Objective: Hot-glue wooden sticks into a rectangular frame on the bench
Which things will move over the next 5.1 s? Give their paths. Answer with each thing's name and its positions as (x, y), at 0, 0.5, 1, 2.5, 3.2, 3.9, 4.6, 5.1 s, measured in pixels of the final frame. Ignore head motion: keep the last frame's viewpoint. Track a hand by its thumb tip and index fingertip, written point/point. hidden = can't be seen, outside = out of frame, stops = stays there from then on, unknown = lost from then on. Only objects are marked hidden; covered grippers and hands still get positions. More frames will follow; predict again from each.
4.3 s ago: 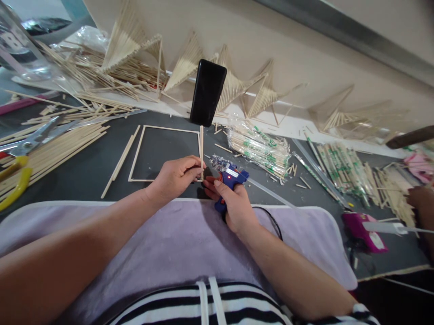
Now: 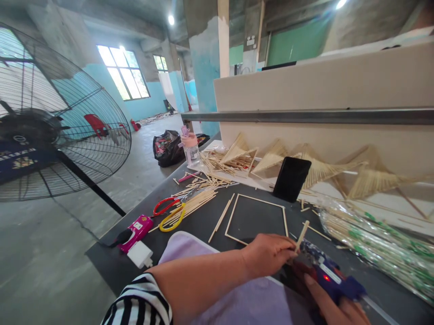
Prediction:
blue hot glue gun: hidden (331, 278) (329, 276) (327, 270) stops

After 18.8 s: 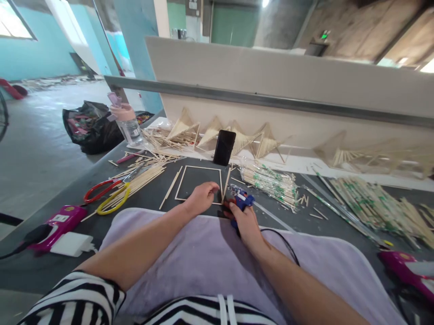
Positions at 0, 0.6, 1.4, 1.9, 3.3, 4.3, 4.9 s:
blue hot glue gun: (241, 199) (246, 198) (234, 131) (215, 155) (202, 159) (203, 162) (204, 163)
thin wooden stick: (174, 181) (174, 175) (174, 150) (179, 145) (175, 152) (178, 153) (178, 154)
left hand: (208, 192)/(217, 187) (176, 182)/(174, 180) (180, 145)/(177, 149) (181, 140)/(181, 141) (178, 149)/(178, 151) (178, 151)/(180, 152) (179, 152)/(181, 154)
right hand: (231, 203)/(231, 200) (233, 201)/(236, 198) (225, 139)/(226, 141) (211, 161)/(212, 161) (199, 164)/(201, 166) (200, 166)/(200, 167) (201, 167)/(201, 167)

